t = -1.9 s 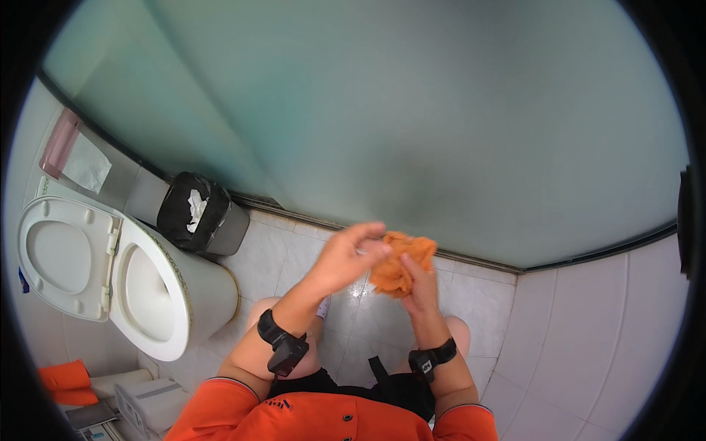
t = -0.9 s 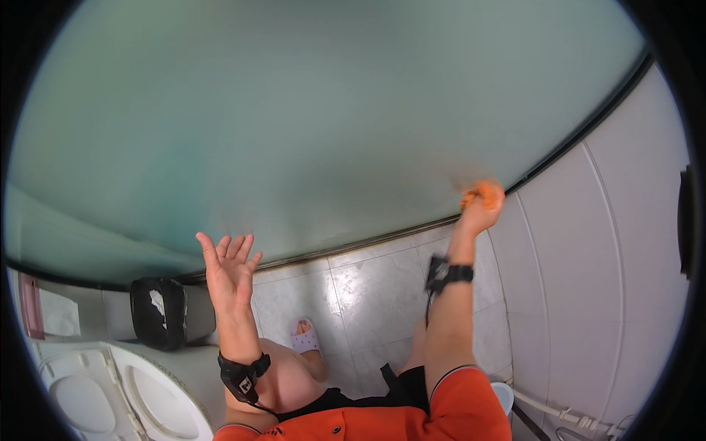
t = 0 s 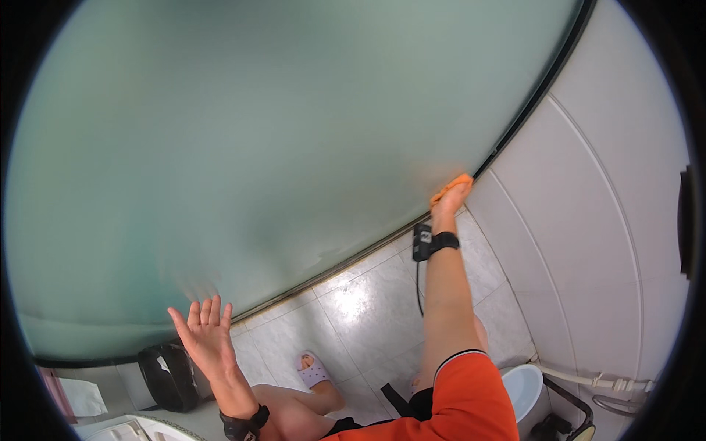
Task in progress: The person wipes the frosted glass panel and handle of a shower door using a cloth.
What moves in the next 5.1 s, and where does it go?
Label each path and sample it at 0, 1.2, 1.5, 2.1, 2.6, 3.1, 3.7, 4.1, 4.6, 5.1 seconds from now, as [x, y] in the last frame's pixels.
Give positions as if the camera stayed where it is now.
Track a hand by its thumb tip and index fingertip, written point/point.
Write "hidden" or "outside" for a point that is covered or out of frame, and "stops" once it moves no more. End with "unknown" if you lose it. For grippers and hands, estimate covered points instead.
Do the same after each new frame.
orange cloth: [452, 187] [401, 220] [424, 198] [341, 257] [453, 195] [363, 252] [403, 224] [319, 275] [345, 252] [378, 233]
right hand: [465, 183]/[459, 178] [408, 216]/[410, 213] [429, 195]/[444, 189] [343, 252]/[357, 242] [456, 188]/[454, 186] [370, 248]/[369, 246] [410, 216]/[406, 214] [328, 265]/[324, 268] [352, 246]/[359, 239] [383, 224]/[379, 224]

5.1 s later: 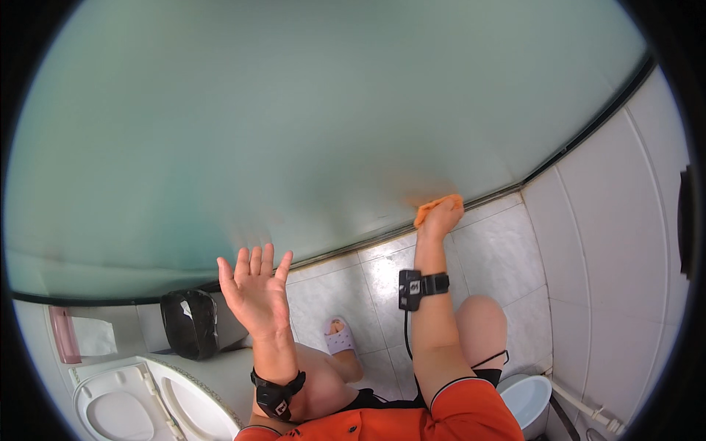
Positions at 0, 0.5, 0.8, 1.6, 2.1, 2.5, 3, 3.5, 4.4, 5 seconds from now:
orange cloth: [437, 208] [350, 243] [434, 217] [376, 258] [359, 266] [382, 262] [326, 245] [398, 224] [272, 233] [365, 188]
left hand: [219, 262]/[251, 246] [222, 264]/[252, 251] [218, 266]/[253, 249] [288, 253]/[274, 247] [350, 270]/[339, 260] [363, 298]/[333, 263] [196, 268]/[243, 248] [199, 268]/[243, 251] [197, 267]/[242, 244] [210, 268]/[247, 249]
right hand: [443, 201]/[439, 199] [354, 235]/[352, 228] [441, 209]/[437, 209] [396, 234]/[372, 232] [373, 255]/[350, 253] [393, 251]/[382, 245] [309, 256]/[326, 239] [382, 228]/[391, 219] [266, 246]/[264, 227] [360, 193]/[364, 166]

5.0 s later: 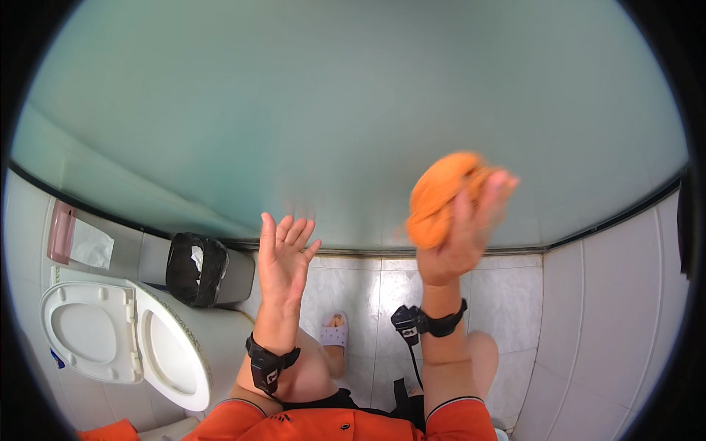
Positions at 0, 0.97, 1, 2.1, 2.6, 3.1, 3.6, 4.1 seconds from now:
orange cloth: [447, 198] [522, 245] [511, 247] [369, 257] [410, 254] [388, 256] [366, 258] [347, 257]
right hand: [439, 201]/[454, 179] [513, 241]/[516, 237] [505, 243]/[507, 239] [372, 247]/[371, 245] [414, 248]/[415, 242] [308, 237]/[308, 231] [370, 254]/[370, 248] [350, 250]/[351, 243]

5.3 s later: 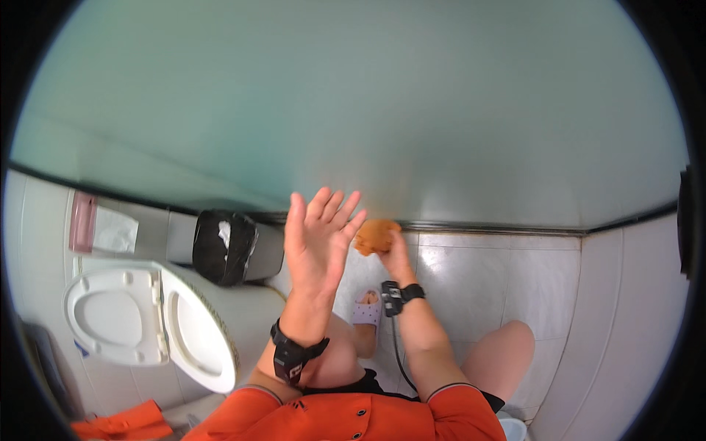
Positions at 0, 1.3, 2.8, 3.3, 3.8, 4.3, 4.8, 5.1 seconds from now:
orange cloth: [376, 236] [558, 244] [430, 249] [387, 251] [420, 223] [353, 215] [340, 213] [391, 222]
left hand: [286, 199]/[335, 189] [306, 197]/[343, 184] [317, 241]/[310, 223] [181, 339]/[179, 301] [255, 345]/[254, 321] [247, 358]/[243, 333] [244, 364]/[244, 345] [246, 362]/[245, 340]
right hand: [391, 228]/[380, 222] [558, 236]/[558, 235] [441, 240]/[430, 234] [388, 242]/[381, 231] [421, 224]/[423, 221] [356, 215]/[357, 208] [339, 224]/[338, 221] [394, 227]/[387, 220]

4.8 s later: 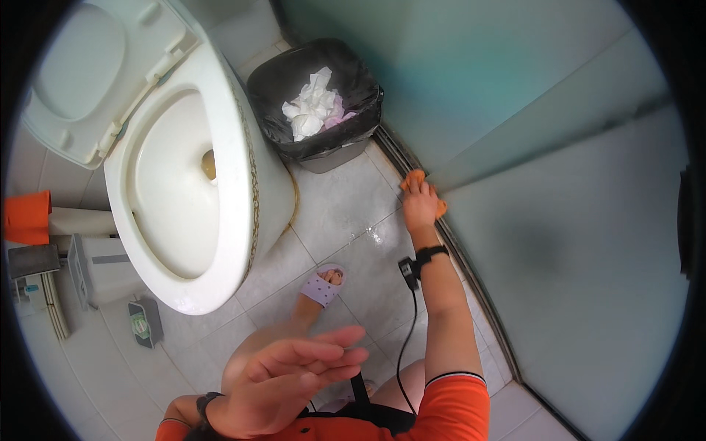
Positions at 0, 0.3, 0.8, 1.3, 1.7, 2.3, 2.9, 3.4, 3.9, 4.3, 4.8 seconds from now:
orange cloth: [420, 190] [447, 243] [415, 190] [457, 256] [422, 198] [454, 251] [449, 236] [462, 233] [416, 219] [424, 171] [411, 191]
left hand: [309, 380]/[328, 351] [330, 390]/[355, 357] [331, 389]/[358, 355] [339, 396]/[370, 363] [324, 390]/[352, 356] [333, 409]/[366, 373] [326, 402]/[358, 368] [321, 402]/[357, 368] [321, 402]/[353, 365] [323, 377]/[354, 343] [326, 376]/[361, 343]
right hand: [410, 197]/[409, 191] [446, 249]/[444, 237] [409, 196]/[410, 186] [455, 264]/[456, 250] [418, 203]/[419, 194] [453, 259]/[456, 250] [447, 240]/[446, 231] [439, 229]/[438, 229] [428, 210]/[421, 204] [440, 178]/[440, 168] [431, 187]/[426, 183]

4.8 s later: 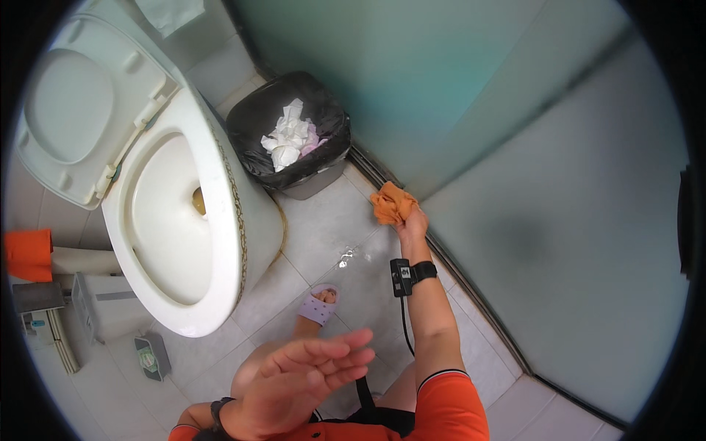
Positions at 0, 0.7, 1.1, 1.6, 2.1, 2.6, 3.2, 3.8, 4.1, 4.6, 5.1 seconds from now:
orange cloth: [393, 204] [380, 188] [401, 250] [376, 209] [420, 233] [476, 304] [452, 301] [414, 341] [509, 323] [498, 279] [517, 294]
left hand: [313, 377]/[341, 344] [296, 378]/[325, 349] [321, 382]/[357, 349] [290, 382]/[324, 349] [295, 379]/[325, 347] [347, 396]/[379, 362] [375, 366]/[391, 330] [404, 335]/[413, 318] [415, 360]/[429, 340] [412, 359]/[426, 340] [414, 358]/[433, 341]
right hand: [411, 197]/[406, 194] [397, 182]/[393, 176] [416, 225]/[404, 225] [384, 199]/[385, 193] [409, 235]/[409, 222] [466, 301]/[469, 294] [469, 294]/[457, 274] [451, 343]/[454, 301] [513, 329]/[522, 319] [486, 287]/[490, 272] [507, 302]/[509, 292]

